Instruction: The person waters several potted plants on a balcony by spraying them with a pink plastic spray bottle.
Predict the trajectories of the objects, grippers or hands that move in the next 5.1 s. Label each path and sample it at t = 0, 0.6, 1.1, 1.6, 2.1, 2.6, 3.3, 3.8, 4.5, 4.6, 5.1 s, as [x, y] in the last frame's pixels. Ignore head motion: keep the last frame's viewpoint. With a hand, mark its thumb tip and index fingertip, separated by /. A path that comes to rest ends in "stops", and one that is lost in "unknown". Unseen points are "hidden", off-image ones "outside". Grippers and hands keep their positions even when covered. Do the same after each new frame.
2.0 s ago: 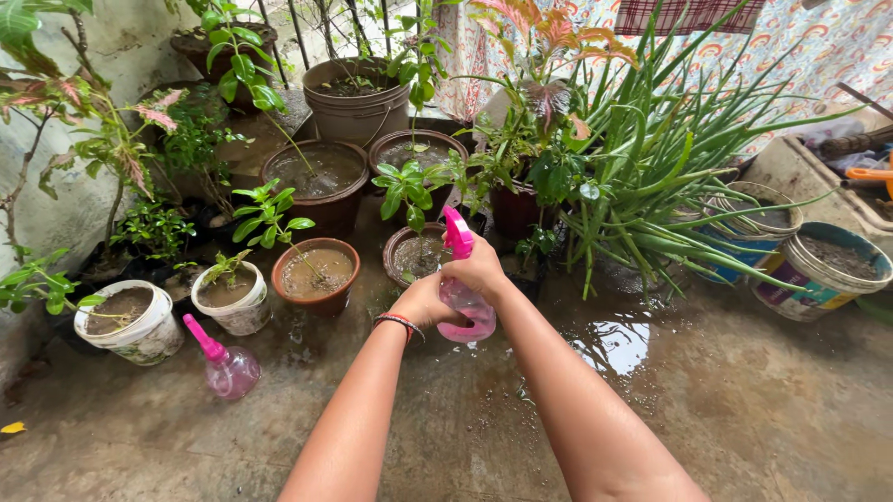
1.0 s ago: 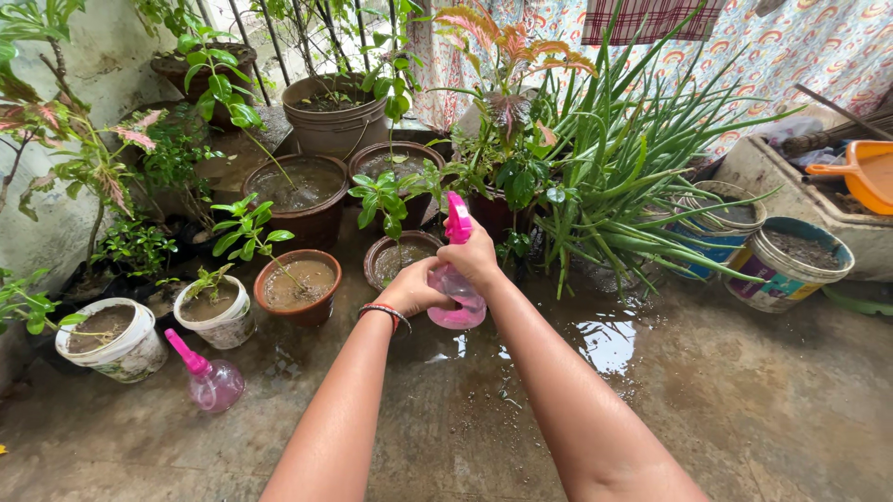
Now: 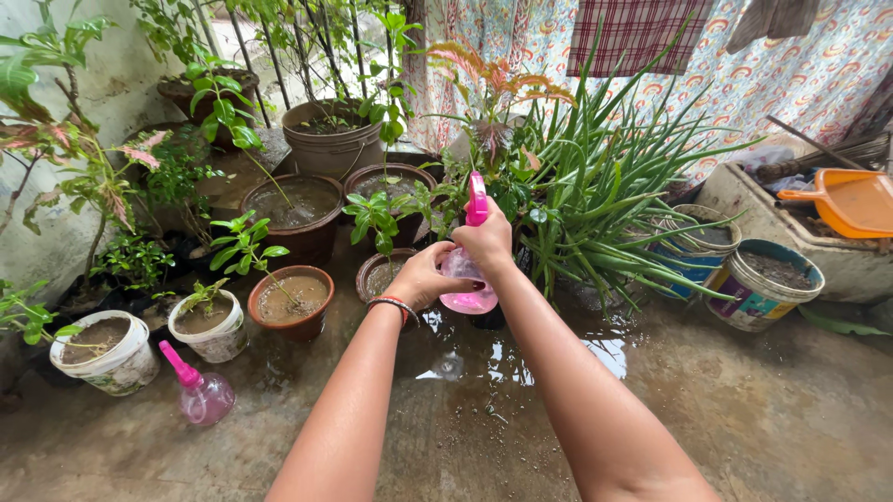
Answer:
pink plastic spray bottle: [469, 259] [495, 216] [507, 248] [504, 279] [519, 278] [532, 253] [538, 229] [546, 220] [568, 219] [567, 218] [541, 214]
left hand: [476, 287]/[461, 248] [515, 256]/[474, 180] [522, 288]/[494, 219] [516, 315]/[502, 269] [531, 312]/[520, 276] [544, 287]/[529, 250] [556, 265]/[536, 219] [564, 255]/[548, 211] [574, 258]/[560, 207] [575, 264]/[560, 208] [550, 252]/[535, 198]
right hand: [458, 232]/[469, 211] [477, 182]/[502, 155] [493, 218]/[518, 200] [493, 249]/[512, 234] [507, 251]/[526, 238] [522, 224]/[542, 205] [527, 198]/[551, 177] [538, 187]/[560, 173] [558, 192]/[573, 165] [555, 192]/[571, 168] [530, 187]/[547, 158]

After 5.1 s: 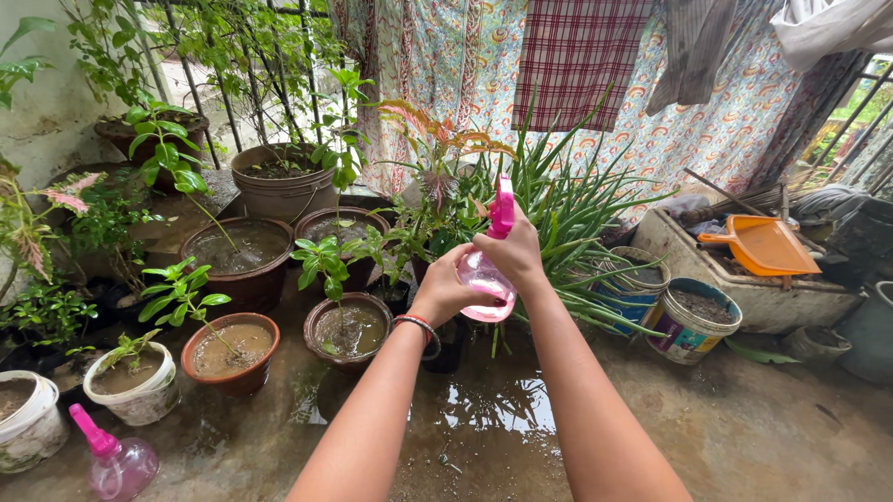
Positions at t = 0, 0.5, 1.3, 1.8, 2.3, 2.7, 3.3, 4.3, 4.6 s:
pink plastic spray bottle: [490, 264] [466, 262] [441, 257] [445, 263] [458, 264] [475, 258] [511, 261] [559, 266] [553, 264]
left hand: [498, 300]/[483, 248] [475, 296]/[459, 245] [453, 292]/[430, 243] [454, 298]/[440, 251] [466, 299]/[450, 251] [483, 292]/[468, 244] [519, 295]/[500, 243] [549, 299]/[531, 257] [541, 299]/[523, 258]
right hand: [478, 238]/[493, 211] [451, 235]/[467, 206] [427, 227]/[440, 201] [434, 233]/[448, 219] [446, 234]/[460, 216] [465, 226]/[480, 209] [504, 227]/[518, 210] [556, 236]/[571, 227] [549, 236]/[562, 222]

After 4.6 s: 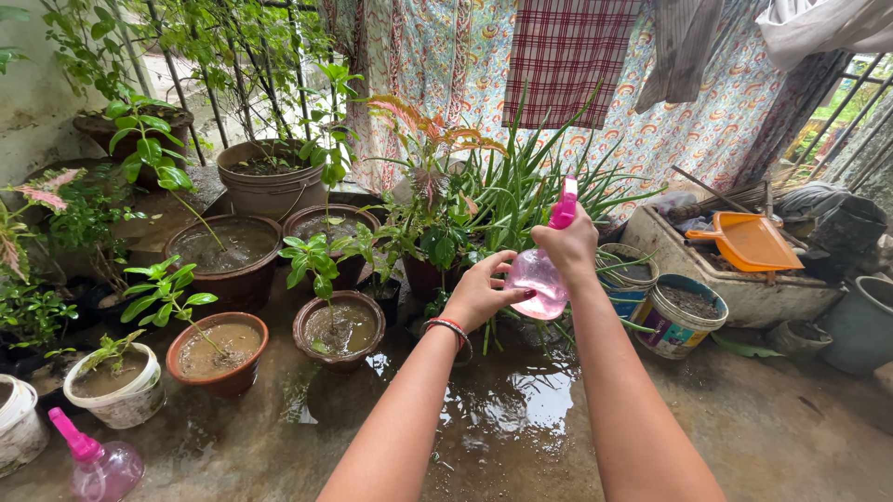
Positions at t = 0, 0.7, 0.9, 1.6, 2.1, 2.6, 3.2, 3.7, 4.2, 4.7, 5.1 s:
pink plastic spray bottle: [544, 261] [488, 283] [476, 294] [466, 295] [451, 278] [446, 262] [437, 276] [428, 303] [401, 299] [362, 272] [355, 258]
left hand: [532, 296]/[515, 255] [497, 318]/[485, 265] [485, 328]/[477, 279] [470, 332]/[465, 288] [457, 311]/[451, 269] [454, 296]/[441, 246] [443, 306]/[434, 262] [429, 332]/[431, 296] [408, 329]/[401, 290] [367, 301]/[357, 258] [360, 285]/[346, 244]
right hand: [540, 232]/[554, 218] [474, 257]/[480, 236] [462, 271]/[467, 244] [450, 270]/[456, 247] [440, 250]/[447, 229] [435, 232]/[444, 213] [424, 246]/[434, 226] [416, 277]/[422, 260] [387, 275]/[396, 256] [347, 248]/[357, 225] [337, 234]/[344, 210]

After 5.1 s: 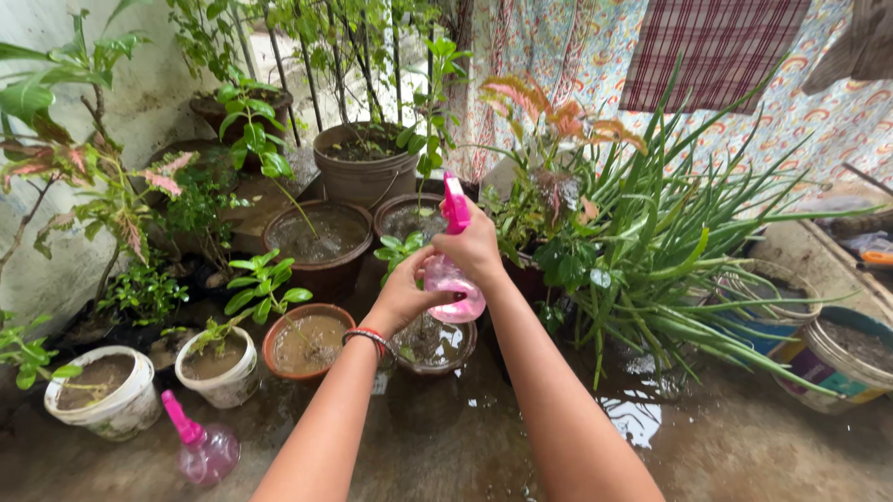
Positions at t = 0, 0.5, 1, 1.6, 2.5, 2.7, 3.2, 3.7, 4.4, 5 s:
pink plastic spray bottle: [453, 265] [450, 242] [449, 208] [454, 185] [451, 198] [462, 209] [467, 233] [456, 312] [455, 368] [458, 371]
left hand: [458, 298]/[443, 246] [451, 273]/[442, 227] [455, 242]/[439, 195] [469, 230]/[441, 170] [459, 240]/[440, 183] [470, 252]/[448, 195] [470, 278]/[454, 216] [466, 360]/[452, 293] [453, 414]/[450, 361] [453, 415]/[452, 372]
right hand: [437, 237]/[445, 208] [434, 212]/[443, 182] [434, 176]/[446, 149] [438, 149]/[448, 116] [438, 164]/[447, 136] [447, 174]/[456, 152] [453, 200]/[461, 178] [437, 283]/[443, 257] [431, 343]/[436, 317] [433, 345]/[437, 322]

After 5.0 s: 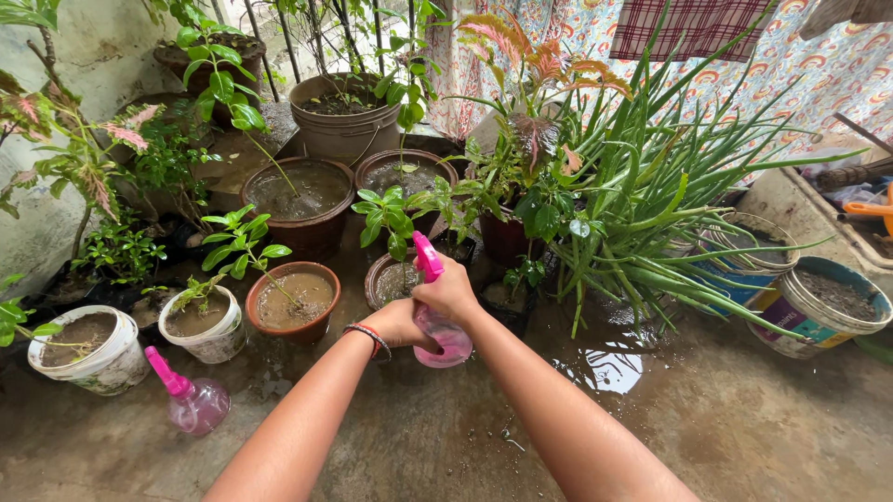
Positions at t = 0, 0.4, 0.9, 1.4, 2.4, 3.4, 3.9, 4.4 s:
pink plastic spray bottle: [440, 314] [441, 310] [456, 291] [467, 286] [452, 229] [438, 187] [416, 158] [327, 198]
left hand: [435, 354]/[435, 315] [434, 350]/[439, 312] [461, 328]/[457, 280] [481, 318]/[470, 275] [471, 264]/[450, 213] [461, 224]/[429, 170] [442, 197]/[409, 138] [347, 247]/[327, 174]
right hand: [415, 289]/[419, 268] [420, 284]/[427, 261] [447, 259]/[455, 242] [460, 252]/[471, 240] [438, 195]/[451, 170] [422, 150]/[432, 124] [397, 113]/[407, 86] [303, 157]/[308, 131]

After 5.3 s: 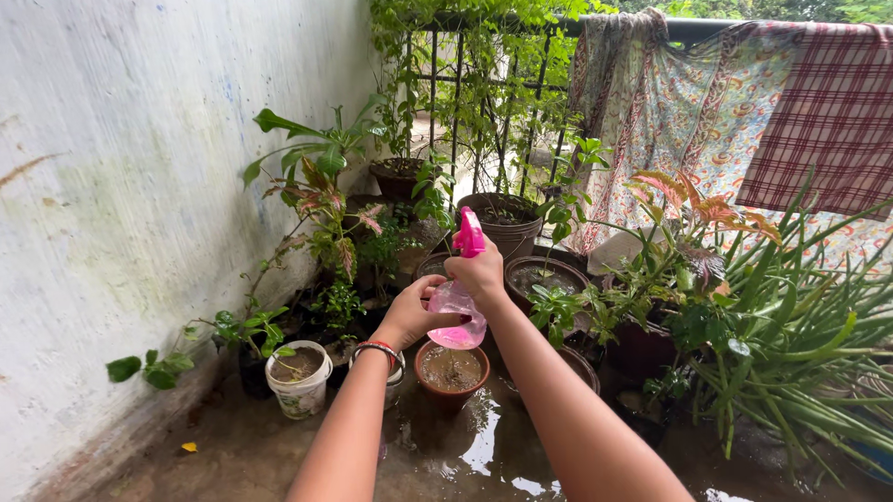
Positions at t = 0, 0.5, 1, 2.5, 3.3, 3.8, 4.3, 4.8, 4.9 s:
pink plastic spray bottle: [459, 291] [462, 297] [470, 310] [493, 299] [512, 302] [505, 336] [495, 411] [481, 400] [479, 398]
left hand: [462, 321]/[446, 282] [471, 329]/[452, 286] [485, 341]/[471, 302] [508, 331]/[484, 285] [529, 335]/[512, 287] [519, 363]/[501, 324] [498, 450]/[490, 403] [483, 438]/[477, 395] [481, 436]/[472, 388]
right hand: [448, 263]/[455, 244] [450, 273]/[454, 253] [454, 284]/[458, 262] [481, 270]/[486, 253] [501, 271]/[505, 251] [495, 307]/[498, 287] [473, 380]/[473, 365] [461, 373]/[462, 355] [460, 370]/[460, 350]

